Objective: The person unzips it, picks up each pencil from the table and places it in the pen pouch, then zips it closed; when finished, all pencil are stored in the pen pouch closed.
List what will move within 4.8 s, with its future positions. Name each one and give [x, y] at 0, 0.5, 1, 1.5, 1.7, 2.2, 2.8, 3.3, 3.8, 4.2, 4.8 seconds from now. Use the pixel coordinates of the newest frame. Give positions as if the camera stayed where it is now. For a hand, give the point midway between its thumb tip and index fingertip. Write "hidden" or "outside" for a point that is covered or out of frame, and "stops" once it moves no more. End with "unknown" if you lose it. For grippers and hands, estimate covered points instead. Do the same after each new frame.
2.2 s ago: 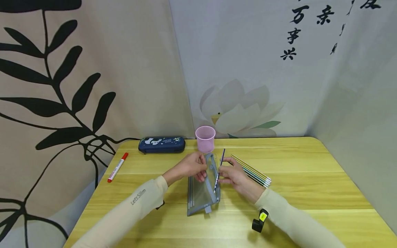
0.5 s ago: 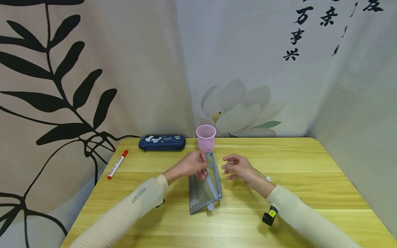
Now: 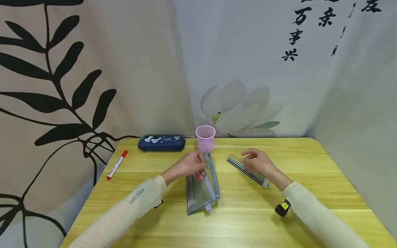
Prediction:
yellow pencil: [250, 166] [250, 166] [250, 166] [250, 165] [250, 165] [253, 166] [256, 165] [257, 163] [241, 160] [229, 163] [214, 171]
right hand: [238, 156] [248, 160] [248, 163] [248, 163] [248, 164] [249, 164] [250, 164] [250, 159] [235, 156] [226, 159] [210, 171]

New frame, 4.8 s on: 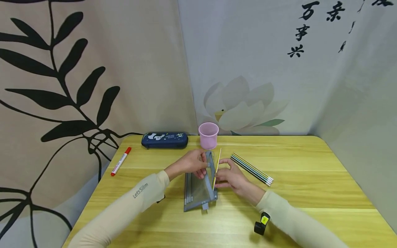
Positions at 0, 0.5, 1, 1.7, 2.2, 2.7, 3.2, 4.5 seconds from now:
yellow pencil: [217, 169] [213, 171] [210, 174] hidden hidden hidden hidden hidden
right hand: [213, 169] [209, 175] [209, 170] [240, 153] [250, 154] [249, 160] stops

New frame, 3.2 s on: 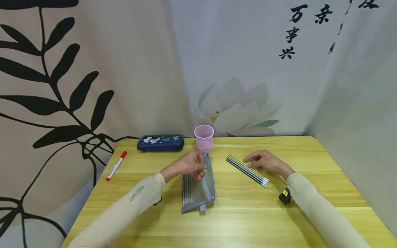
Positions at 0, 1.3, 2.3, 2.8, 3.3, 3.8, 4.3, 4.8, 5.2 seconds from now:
yellow pencil: [249, 167] [250, 167] [252, 165] [239, 158] [226, 164] [218, 171] [214, 175] [211, 177] hidden
right hand: [243, 163] [243, 163] [243, 158] [234, 150] [225, 157] [215, 168] [210, 171] [208, 173] [212, 166]

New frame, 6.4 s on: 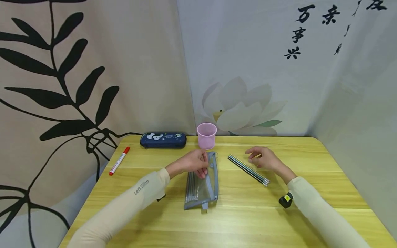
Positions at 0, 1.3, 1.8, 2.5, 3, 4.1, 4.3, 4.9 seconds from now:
yellow pencil: [249, 167] [252, 167] [253, 166] [254, 167] [254, 167] [243, 163] [235, 164] [223, 169]
right hand: [244, 156] [243, 161] [243, 161] [244, 162] [243, 161] [238, 155] [232, 156] [222, 164]

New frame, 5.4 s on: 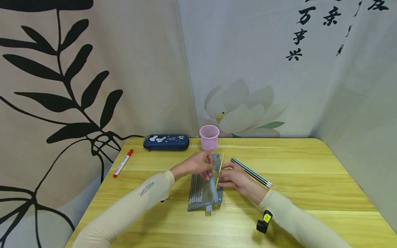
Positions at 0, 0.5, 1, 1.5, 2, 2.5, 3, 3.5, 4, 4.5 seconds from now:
right hand: [216, 171] [213, 173] [222, 164] [241, 156] [245, 158] [245, 163] [244, 165] [248, 163] stops

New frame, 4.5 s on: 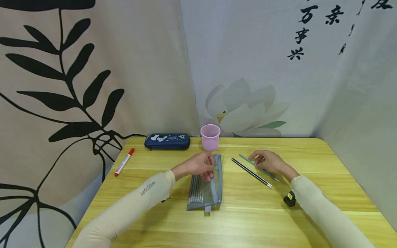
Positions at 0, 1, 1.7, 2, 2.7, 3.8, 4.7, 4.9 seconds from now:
teal pencil: [259, 168] [243, 166] [228, 169] [222, 172] [217, 173] hidden hidden hidden
right hand: [249, 163] [236, 159] [226, 163] [219, 170] [214, 173] [224, 165] [243, 163] [243, 164]

